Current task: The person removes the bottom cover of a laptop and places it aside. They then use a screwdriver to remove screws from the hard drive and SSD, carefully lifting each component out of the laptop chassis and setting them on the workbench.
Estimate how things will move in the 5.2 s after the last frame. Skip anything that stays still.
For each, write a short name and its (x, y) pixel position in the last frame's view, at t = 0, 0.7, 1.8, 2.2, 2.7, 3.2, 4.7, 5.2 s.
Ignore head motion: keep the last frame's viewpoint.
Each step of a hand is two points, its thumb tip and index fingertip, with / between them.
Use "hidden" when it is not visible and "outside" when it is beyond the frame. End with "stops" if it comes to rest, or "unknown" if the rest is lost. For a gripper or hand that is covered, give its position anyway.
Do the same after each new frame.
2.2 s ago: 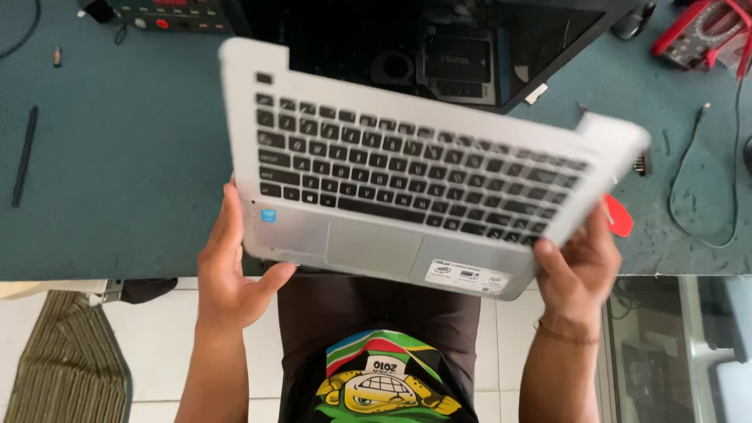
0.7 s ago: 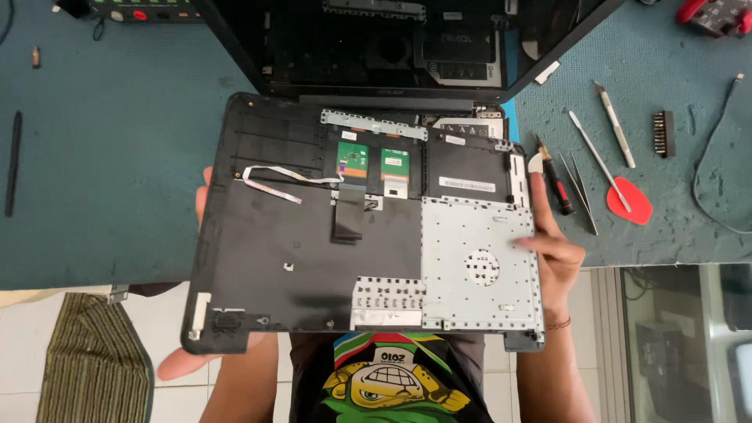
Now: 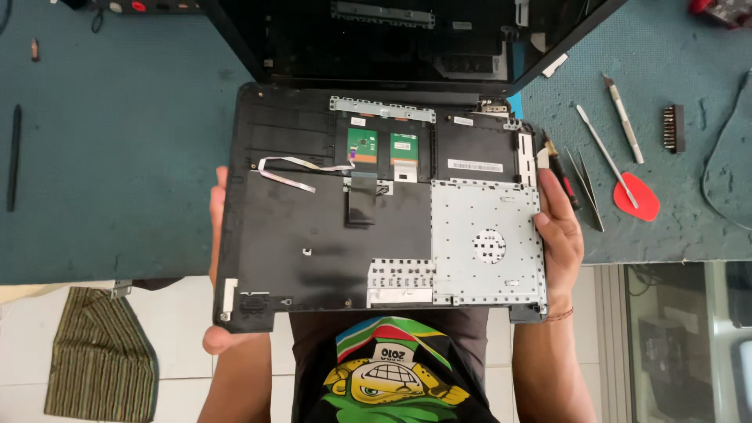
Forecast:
laptop keyboard cover panel (silver top, black underside): (382, 209) (373, 195) (359, 196) (356, 193) (357, 198) (386, 195) (164, 168) (143, 165)
left hand: (204, 256)/(223, 175) (212, 311)/(195, 188) (188, 290)/(180, 193) (190, 295)/(175, 198) (211, 274)/(187, 190) (271, 300)/(225, 215) (7, 175)/outside (7, 143)/outside
right hand: (538, 221)/(548, 173) (532, 231)/(555, 181) (513, 243)/(561, 181) (519, 236)/(555, 180) (522, 231)/(546, 182) (536, 201)/(558, 171) (235, 207)/(265, 139) (208, 220)/(265, 143)

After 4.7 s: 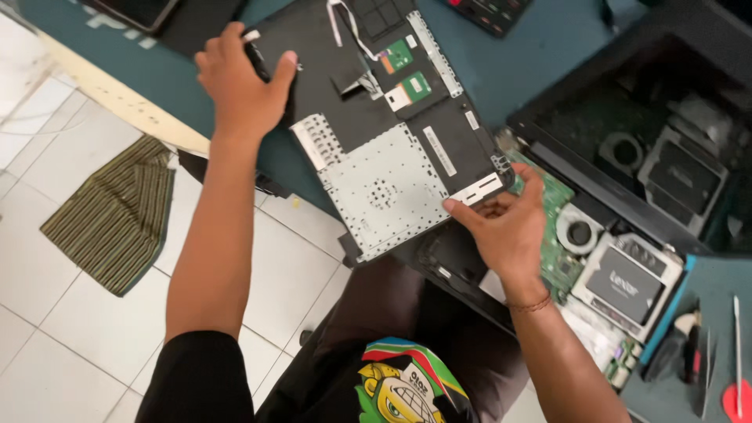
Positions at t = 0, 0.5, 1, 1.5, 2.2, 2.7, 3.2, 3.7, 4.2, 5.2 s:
laptop keyboard cover panel (silver top, black underside): (378, 123) (360, 108) (368, 128) (386, 118) (392, 108) (372, 113) stops
left hand: (287, 56)/(245, 28) (296, 30)/outside (311, 46)/(305, 19) (357, 42)/(360, 22) (367, 225)/(366, 228) (340, 216)/(328, 209) (497, 296)/(496, 276) (497, 263)/(492, 238) (462, 287)/(477, 238) (480, 274)/(471, 232)
right hand: (451, 202)/(512, 166) (425, 198)/(492, 164) (418, 227)/(486, 213) (410, 226)/(454, 237) (411, 241)/(439, 182) (385, 245)/(400, 210) (588, 321)/(599, 321) (657, 359)/(669, 363) (648, 352)/(658, 352) (652, 343)/(658, 344)

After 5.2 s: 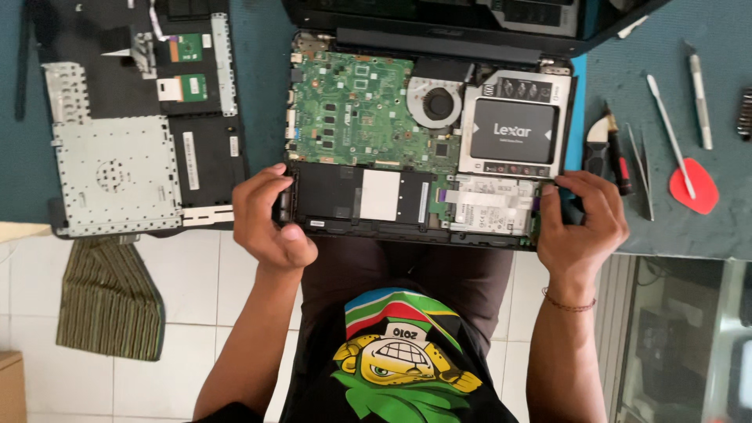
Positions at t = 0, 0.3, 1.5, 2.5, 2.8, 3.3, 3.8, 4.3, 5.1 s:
left hand: (289, 228)/(288, 180) (271, 226)/(283, 181) (319, 200)/(311, 176) (251, 194)/(266, 154) (263, 194)/(273, 154) (268, 196)/(275, 154) (269, 197)/(276, 155) (303, 191)/(283, 155) (365, 190)/(372, 171)
right hand: (554, 182)/(558, 181) (555, 186)/(559, 184) (485, 200)/(488, 202) (321, 213)/(330, 200) (354, 191)/(362, 180) (334, 181)/(346, 161) (319, 183)/(337, 160) (346, 204)/(373, 169) (379, 193)/(388, 166)

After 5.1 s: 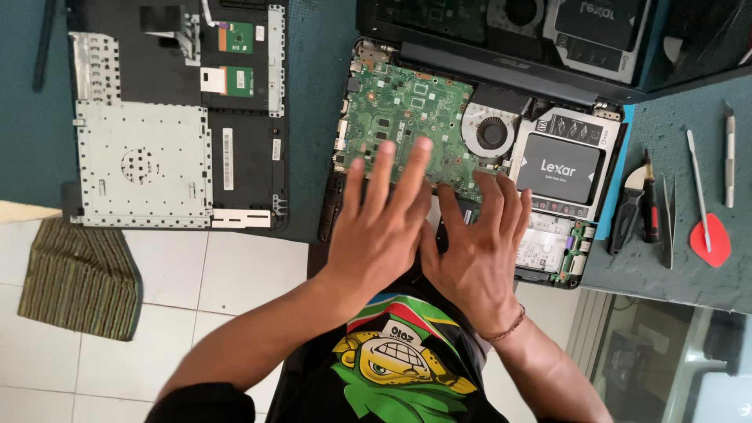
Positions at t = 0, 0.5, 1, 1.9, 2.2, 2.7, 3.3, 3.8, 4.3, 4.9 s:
left hand: (414, 212)/(425, 194) (345, 201)/(330, 167) (342, 207)/(331, 171) (342, 195)/(332, 166) (342, 193)/(333, 166) (342, 196)/(334, 168) (344, 196)/(337, 168) (346, 192)/(335, 167) (335, 183)/(335, 166) (325, 180)/(333, 170)
right hand: (430, 217)/(443, 191) (369, 205)/(376, 183) (339, 186)/(337, 177) (338, 187)/(337, 172) (341, 187)/(339, 172) (341, 189)/(340, 172) (340, 189)/(340, 174) (338, 186)/(340, 172) (339, 179)/(340, 171) (341, 168)/(336, 171)

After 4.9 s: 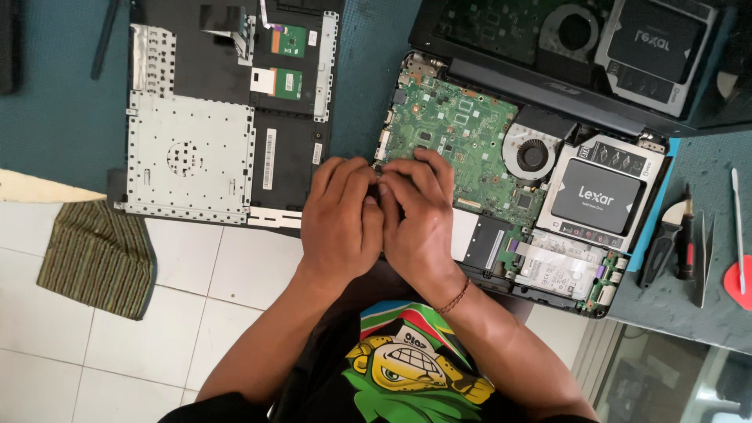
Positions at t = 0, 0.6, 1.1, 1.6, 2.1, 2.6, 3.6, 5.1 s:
left hand: (368, 191)/(377, 181) (367, 199)/(376, 181) (370, 202)/(375, 180) (374, 203)/(377, 180) (373, 208)/(375, 183) (367, 216)/(368, 181) (375, 214)/(381, 181) (371, 205)/(380, 187)
right hand: (385, 180)/(379, 182) (385, 182)/(377, 184) (386, 187)/(384, 186) (384, 190)/(380, 188) (383, 188)/(381, 181) (374, 190)/(383, 183) (392, 200)/(393, 192) (397, 212)/(405, 196)

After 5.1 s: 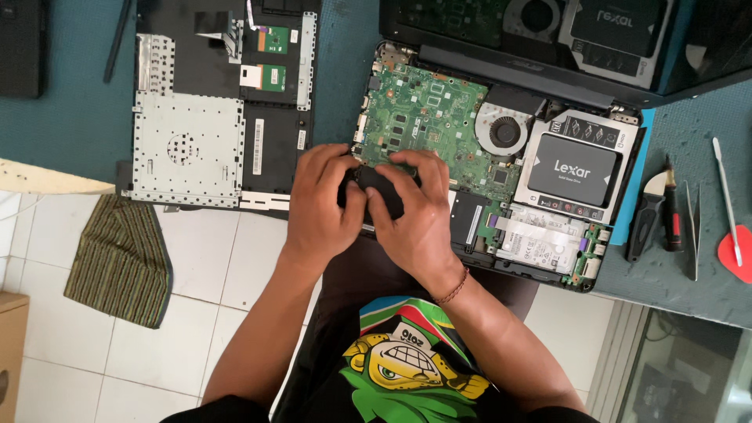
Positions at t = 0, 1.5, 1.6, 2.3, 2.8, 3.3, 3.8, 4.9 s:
black and red screwdriver: (672, 209) (672, 209) (672, 209) (684, 197) (657, 209) (654, 266) (538, 266) (464, 294)
left hand: (348, 180)/(357, 163) (432, 202)/(433, 196) (477, 224)/(481, 211) (660, 284)/(700, 237) (656, 265)/(677, 233) (674, 273)/(664, 234) (521, 255)/(524, 243) (452, 283)/(422, 280)
right hand: (373, 186)/(379, 169) (464, 222)/(471, 211) (485, 228)/(494, 234) (721, 218)/(744, 208) (686, 221)/(700, 211) (691, 281)/(697, 258) (556, 274)/(554, 248) (469, 296)/(462, 283)

